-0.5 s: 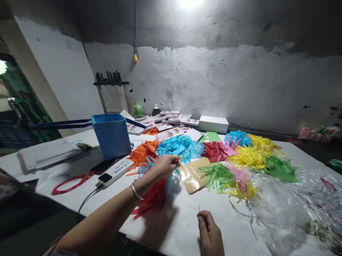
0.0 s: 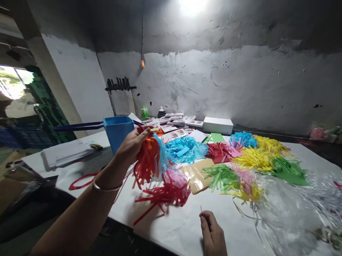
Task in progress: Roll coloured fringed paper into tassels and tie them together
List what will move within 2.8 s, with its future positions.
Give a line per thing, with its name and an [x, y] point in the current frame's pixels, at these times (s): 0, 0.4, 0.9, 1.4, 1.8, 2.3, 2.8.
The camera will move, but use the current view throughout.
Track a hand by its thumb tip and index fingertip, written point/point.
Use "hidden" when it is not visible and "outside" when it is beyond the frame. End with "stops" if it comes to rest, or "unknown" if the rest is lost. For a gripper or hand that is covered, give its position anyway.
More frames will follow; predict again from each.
bunch of multicoloured paper tassels: [151, 158] [174, 199] [192, 230] [210, 251] stops
thin threading needle: [201, 209] [207, 207] [231, 223] [238, 233] [225, 243] hidden hidden
left hand: [154, 130]/[153, 130] [185, 178]/[188, 181] [227, 252]/[233, 244] [226, 231]/[220, 239] [221, 225]/[216, 233] [219, 222]/[215, 231] [220, 224]/[216, 234]
right hand: [202, 216]/[199, 219] [206, 216]/[203, 215] [227, 244]/[220, 233] [238, 247]/[232, 243] [228, 248]/[221, 249] [226, 243]/[221, 251] [225, 244]/[222, 255]

